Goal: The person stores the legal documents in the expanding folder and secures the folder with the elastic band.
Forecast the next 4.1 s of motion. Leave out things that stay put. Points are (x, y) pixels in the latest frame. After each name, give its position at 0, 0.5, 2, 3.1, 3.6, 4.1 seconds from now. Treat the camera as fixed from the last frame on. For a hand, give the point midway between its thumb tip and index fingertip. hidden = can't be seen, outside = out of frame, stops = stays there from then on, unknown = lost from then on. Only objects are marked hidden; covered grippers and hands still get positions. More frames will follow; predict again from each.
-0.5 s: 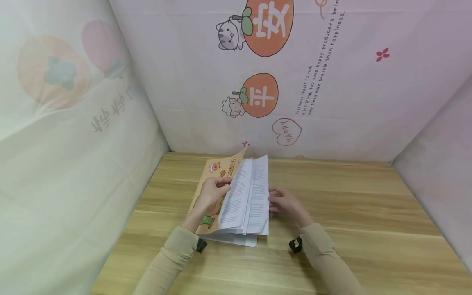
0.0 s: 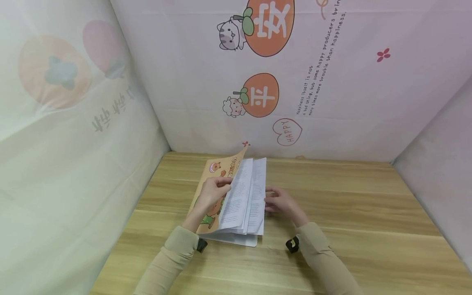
left hand: (236, 184) (236, 184) (235, 184) (236, 184) (241, 188) (251, 198)
right hand: (269, 195) (267, 195) (258, 197) (256, 199) (265, 204) (277, 202)

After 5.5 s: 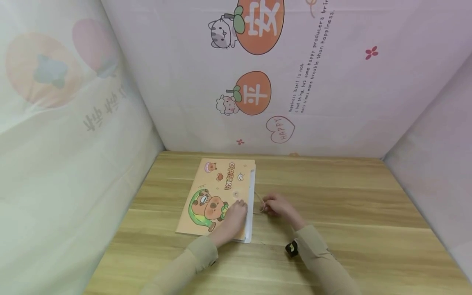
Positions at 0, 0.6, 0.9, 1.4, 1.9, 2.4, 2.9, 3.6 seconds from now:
orange cartoon expanding folder: (219, 197) (220, 198) (223, 197) (229, 197) stops
left hand: (248, 211) (232, 208) (235, 208) (241, 208) (232, 206) stops
right hand: (268, 204) (265, 203) (259, 199) (256, 197) (255, 200) (250, 195) (246, 194) (242, 192)

